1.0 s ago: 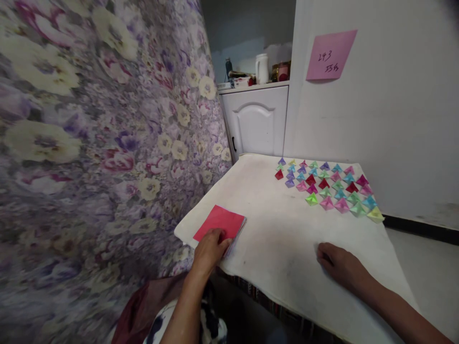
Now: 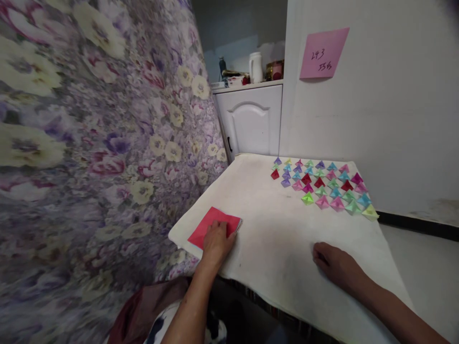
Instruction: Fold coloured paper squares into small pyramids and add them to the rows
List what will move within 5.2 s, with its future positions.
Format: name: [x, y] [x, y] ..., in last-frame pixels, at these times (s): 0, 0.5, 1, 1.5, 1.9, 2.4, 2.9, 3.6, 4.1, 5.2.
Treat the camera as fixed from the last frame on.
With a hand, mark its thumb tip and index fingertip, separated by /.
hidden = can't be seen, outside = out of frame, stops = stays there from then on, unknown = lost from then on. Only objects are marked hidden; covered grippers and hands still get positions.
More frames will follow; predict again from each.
red paper square: [214, 227] [215, 227] [214, 227] [212, 227] [207, 224] [246, 226] [307, 239] [314, 238] [312, 238] [316, 236]
left hand: [234, 233]/[229, 228] [235, 232]/[229, 227] [234, 232]/[228, 227] [231, 231]/[229, 231] [221, 229]/[223, 232] [226, 227]/[225, 226] [279, 227]/[277, 234] [297, 230]/[294, 219] [297, 231]/[296, 220] [296, 223]/[300, 214]
right hand: [321, 259]/[320, 262] [320, 259]/[320, 261] [320, 258]/[320, 261] [320, 259]/[320, 261] [321, 259]/[319, 262] [309, 252]/[304, 244] [330, 241]/[318, 230] [336, 239]/[324, 225] [335, 237]/[325, 225] [322, 240]/[312, 228]

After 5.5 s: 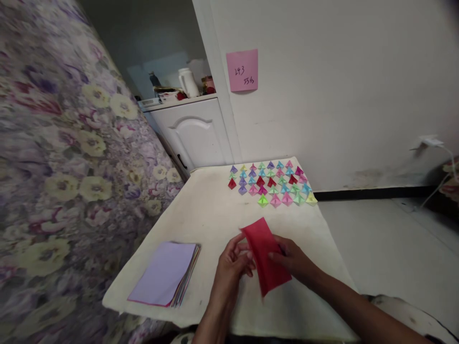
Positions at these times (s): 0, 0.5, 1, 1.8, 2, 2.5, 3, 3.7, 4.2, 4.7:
red paper square: [265, 253] [259, 252] [258, 254] [244, 242] [244, 243] [247, 242] [254, 240] [255, 240] [254, 238] [266, 240]
left hand: [253, 251]/[248, 235] [255, 251]/[252, 251] [256, 251]/[255, 263] [253, 243]/[251, 246] [254, 243]/[252, 242] [260, 244]/[258, 253] [262, 242]/[272, 251] [269, 245]/[272, 259] [265, 246]/[269, 265] [277, 250]/[278, 269]
right hand: [266, 255]/[257, 247] [266, 254]/[263, 252] [267, 259]/[267, 254] [283, 235]/[277, 222] [279, 248]/[266, 236] [273, 251]/[268, 249] [278, 240]/[283, 243] [280, 239]/[279, 224] [280, 237]/[279, 227] [277, 244]/[282, 249]

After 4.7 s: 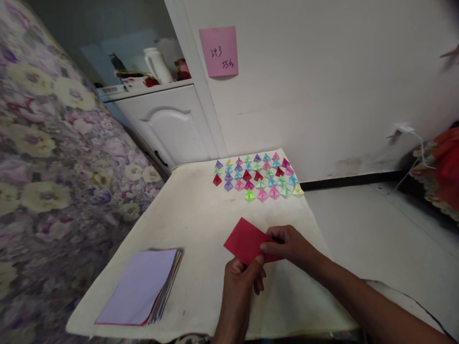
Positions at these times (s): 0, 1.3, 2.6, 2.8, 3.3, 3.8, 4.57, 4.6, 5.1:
red paper square: [250, 243] [249, 250] [255, 249] [256, 249] [258, 258] [257, 258] [253, 250] [254, 250] [264, 245]
left hand: [262, 253]/[264, 274] [236, 244]/[242, 241] [253, 252]/[252, 248] [255, 253]/[254, 247] [244, 248]/[245, 251] [267, 267]/[266, 274] [259, 259]/[261, 265] [260, 259]/[261, 265] [272, 265]/[271, 277]
right hand: [261, 248]/[268, 251] [259, 255]/[266, 257] [260, 253]/[267, 254] [261, 252]/[262, 246] [263, 259]/[268, 258] [265, 261]/[267, 259] [267, 243]/[265, 237] [265, 249]/[263, 242] [269, 245]/[272, 247]

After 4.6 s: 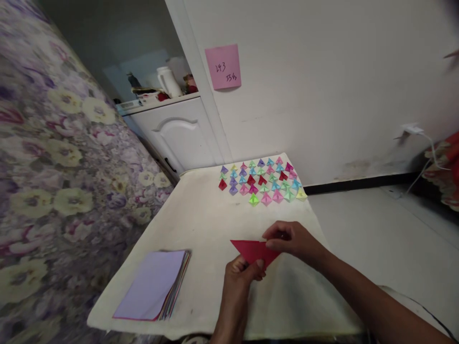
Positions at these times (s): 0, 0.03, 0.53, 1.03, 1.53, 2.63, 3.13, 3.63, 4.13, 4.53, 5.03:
red paper square: [256, 250] [257, 250] [267, 246] [263, 257] [255, 250] [244, 248] stops
left hand: [262, 259]/[263, 265] [262, 259]/[264, 265] [274, 265]/[274, 277] [277, 265]/[275, 270] [265, 251]/[265, 252] [252, 249]/[252, 247] [255, 250]/[254, 246] [251, 248]/[252, 247] [251, 248]/[252, 247] [254, 250]/[254, 248] [255, 252]/[256, 248]
right hand: [268, 243]/[267, 238] [267, 249]/[265, 242] [271, 245]/[274, 247] [272, 259]/[273, 259] [271, 248]/[265, 239] [272, 240]/[268, 239] [270, 245]/[265, 247] [273, 241]/[267, 234] [274, 240]/[269, 234] [272, 241]/[266, 240] [271, 242]/[269, 243]

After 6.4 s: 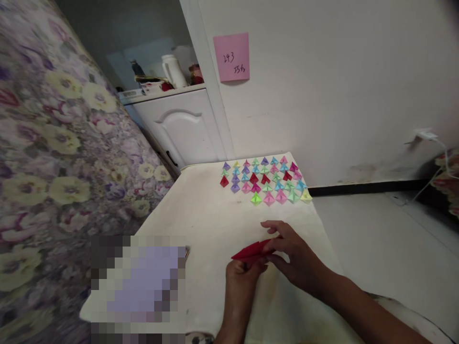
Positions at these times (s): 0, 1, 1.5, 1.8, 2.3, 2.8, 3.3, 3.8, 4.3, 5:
red paper square: [255, 250] [263, 257] [262, 270] [260, 270] [259, 260] [258, 258] [258, 261] [261, 251] [262, 255] [269, 247]
left hand: [267, 258]/[267, 252] [255, 245]/[272, 254] [269, 264]/[269, 265] [264, 269]/[263, 266] [255, 267]/[254, 257] [252, 267]/[256, 256] [250, 268]/[258, 259] [249, 248]/[256, 249] [261, 258]/[257, 259] [277, 265]/[275, 275]
right hand: [273, 255]/[266, 256] [276, 257]/[266, 258] [271, 265]/[265, 272] [274, 269]/[267, 274] [276, 264]/[266, 271] [268, 277]/[264, 271] [267, 275]/[264, 276] [268, 262]/[263, 257] [266, 258]/[259, 234] [270, 240]/[270, 232]

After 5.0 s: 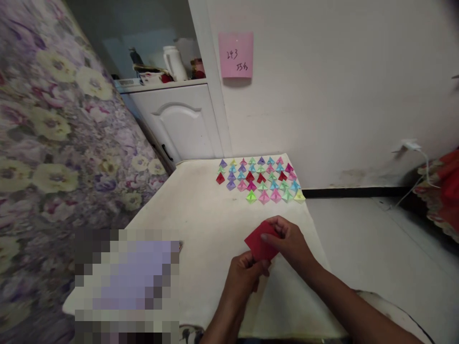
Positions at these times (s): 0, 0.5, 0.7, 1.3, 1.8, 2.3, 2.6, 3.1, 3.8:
red paper square: [263, 243] [260, 247] [260, 248] [258, 248] [258, 249] [254, 248] [251, 246] stops
left hand: [269, 260]/[267, 270] [263, 253]/[263, 250] [266, 255]/[266, 252] [263, 253]/[262, 258] [263, 255]/[262, 260] [260, 253]/[260, 258] [254, 251]/[256, 257] [256, 252]/[258, 257] [252, 253]/[254, 261]
right hand: [263, 236]/[264, 228] [263, 245]/[262, 237] [263, 245]/[262, 236] [266, 242]/[262, 229] [265, 241]/[261, 229] [262, 246]/[260, 243] [261, 248]/[255, 245] stops

